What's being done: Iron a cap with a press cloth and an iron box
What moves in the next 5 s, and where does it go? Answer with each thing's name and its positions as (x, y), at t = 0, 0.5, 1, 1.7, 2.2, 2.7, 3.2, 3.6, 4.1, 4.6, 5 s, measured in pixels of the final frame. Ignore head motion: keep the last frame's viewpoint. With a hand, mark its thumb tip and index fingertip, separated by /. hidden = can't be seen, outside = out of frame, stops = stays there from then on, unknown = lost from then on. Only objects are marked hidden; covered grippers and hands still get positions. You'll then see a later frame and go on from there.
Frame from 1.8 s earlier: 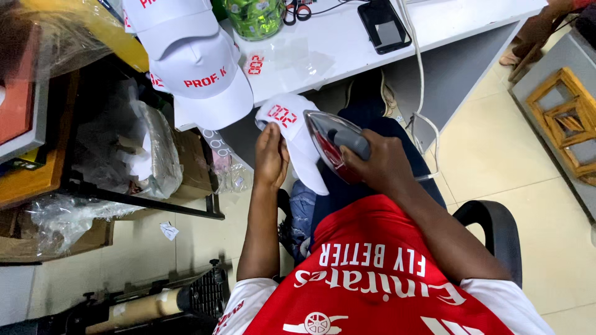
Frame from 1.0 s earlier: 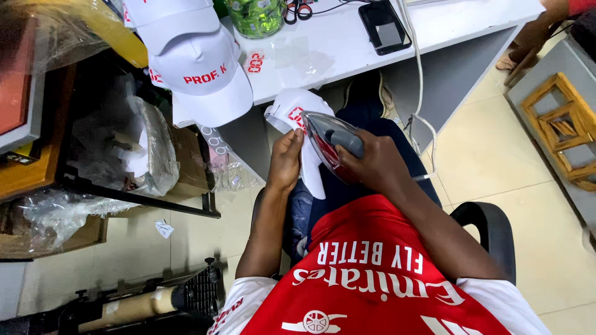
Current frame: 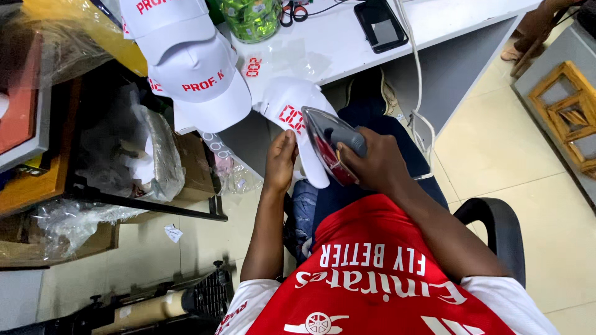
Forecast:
grey and red iron: (332, 141) (327, 143) (332, 143) (327, 144) (324, 150) stops
clear transfer film: (292, 117) (291, 116) (292, 121) (295, 131) (295, 131) (294, 131) (290, 137) (288, 127) (285, 124) stops
left hand: (290, 131)/(306, 130) (292, 129)/(309, 131) (284, 131)/(293, 118) (288, 130)/(304, 128) (288, 130)/(304, 133) (284, 129)/(300, 132) (281, 130)/(296, 132) (269, 129)/(293, 125) (275, 133)/(285, 116) (275, 134)/(278, 122) (279, 132)/(282, 121)
right hand: (338, 148)/(351, 141) (326, 150)/(343, 146) (333, 150)/(349, 144) (329, 152)/(344, 146) (322, 157)/(339, 150) (330, 152)/(344, 147) (321, 158)/(337, 146) (320, 160)/(334, 151) (329, 154)/(341, 147) (328, 153)/(342, 149) (325, 156)/(338, 148)

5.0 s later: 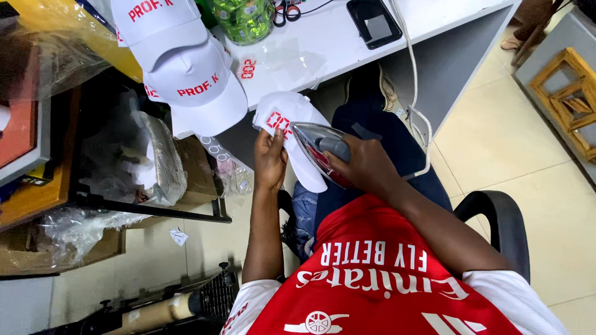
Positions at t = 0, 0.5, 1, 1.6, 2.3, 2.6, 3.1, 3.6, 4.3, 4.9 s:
clear transfer film: (278, 124) (278, 123) (284, 125) (284, 122) (287, 126) (289, 128) (288, 131) (288, 134) (291, 132) (281, 127)
left hand: (277, 133)/(280, 122) (277, 129)/(287, 124) (278, 129)/(297, 126) (293, 136)/(296, 124) (292, 133)/(302, 128) (294, 132)/(304, 128) (267, 132)/(297, 135) (262, 134)/(296, 134) (267, 133)/(293, 130) (279, 134)/(285, 125)
right hand: (323, 155)/(336, 147) (321, 156)/(339, 147) (321, 152)/(340, 144) (325, 151)/(339, 144) (325, 151)/(338, 144) (325, 152)/(338, 142) (322, 157)/(335, 152) (323, 154)/(338, 149) (331, 149)/(343, 150) (337, 144)/(348, 145)

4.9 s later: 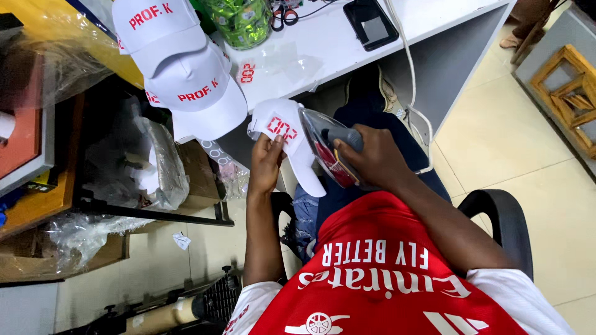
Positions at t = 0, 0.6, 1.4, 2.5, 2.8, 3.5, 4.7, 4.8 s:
grey and red iron: (332, 145) (322, 146) (325, 155) (322, 147) (322, 147) (317, 148) (319, 145) (322, 143)
left hand: (280, 136)/(285, 127) (284, 134)/(291, 129) (279, 135)/(283, 129) (283, 140)/(275, 123) (283, 142)/(275, 124) (278, 143)/(273, 128) (285, 139)/(292, 137) (283, 140)/(290, 138)
right hand: (336, 146)/(347, 146) (320, 154)/(336, 146) (329, 157)/(341, 149) (325, 160)/(340, 151) (323, 160)/(339, 152) (318, 163)/(333, 154) (323, 152)/(338, 147) (321, 150)/(339, 145)

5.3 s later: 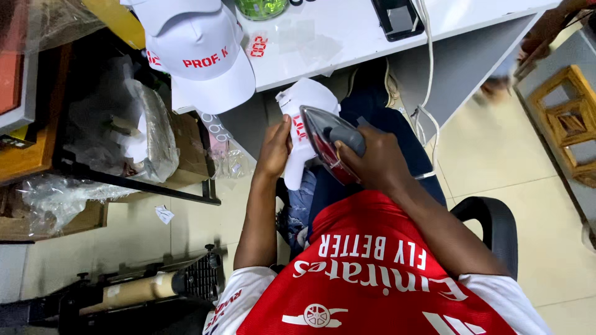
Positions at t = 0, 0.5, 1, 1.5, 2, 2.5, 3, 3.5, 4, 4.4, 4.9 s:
white cap with red print: (304, 119) (303, 118) (301, 115) (321, 136) (328, 137) (331, 129) (334, 134) (335, 135) (332, 138) stops
grey and red iron: (332, 140) (332, 140) (329, 139) (469, 48) (469, 37) (468, 26) (468, 15) (468, 15) hidden hidden hidden
clear transfer film: (299, 127) (301, 126) (305, 126) (308, 126) (316, 131) (324, 131) (329, 134) (333, 135) (330, 130) stops
left hand: (289, 114)/(299, 139) (297, 114)/(304, 132) (280, 112)/(317, 114) (284, 115)/(303, 126) (300, 121)/(304, 139) (307, 117)/(317, 133) (311, 123)/(333, 129) (319, 118)/(333, 131) (311, 119)/(332, 124) stops
right hand: (336, 144)/(348, 140) (335, 146)/(349, 145) (329, 145)/(346, 143) (503, 33)/(510, 28) unknown

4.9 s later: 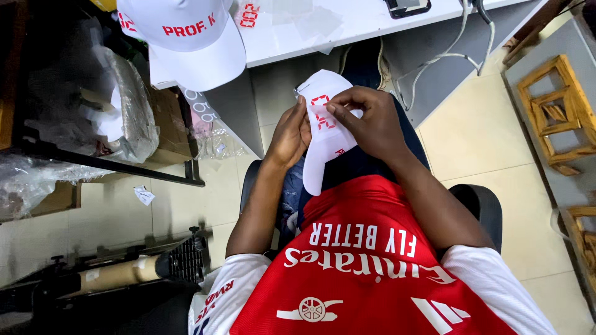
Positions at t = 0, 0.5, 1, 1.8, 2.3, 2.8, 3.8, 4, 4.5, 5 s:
left hand: (303, 97)/(327, 99) (301, 96)/(326, 98) (301, 98)/(325, 98) (307, 98)/(327, 103) (308, 98)/(331, 105) (330, 129)/(335, 110) (314, 118)/(328, 105) (313, 120)/(330, 103) (321, 122)/(332, 108) (321, 119)/(330, 110)
right hand: (330, 105)/(328, 104) (335, 104)/(331, 102) (336, 105)/(331, 103) (328, 108)/(327, 105) (332, 100)/(331, 97) (336, 99)/(333, 97) (330, 123)/(331, 118) stops

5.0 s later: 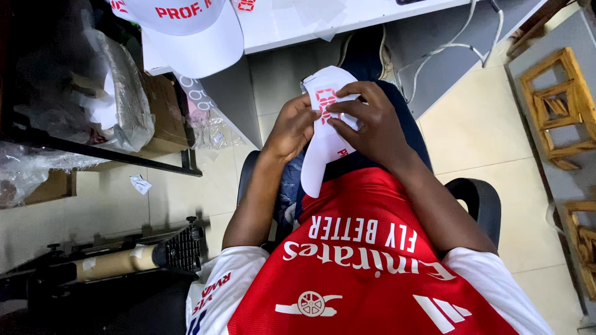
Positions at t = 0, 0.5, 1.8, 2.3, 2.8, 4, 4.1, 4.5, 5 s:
white cap with red print: (330, 124) (330, 124) (324, 111) (319, 108) (310, 96) (315, 95) (313, 91) (312, 88) (322, 83)
grey and red iron: hidden hidden hidden (377, 118) (358, 126) (354, 121) stops
clear transfer film: (326, 104) (326, 104) (319, 98) (319, 96) (312, 85) (308, 83) (308, 81) (316, 79) (324, 77)
left hand: (323, 110)/(333, 100) (324, 111)/(333, 101) (315, 106)/(324, 95) (316, 104)/(324, 91) (308, 98)/(319, 81) (294, 89)/(308, 76) (295, 89)/(310, 75) (285, 94)/(314, 69) (292, 92)/(322, 77)

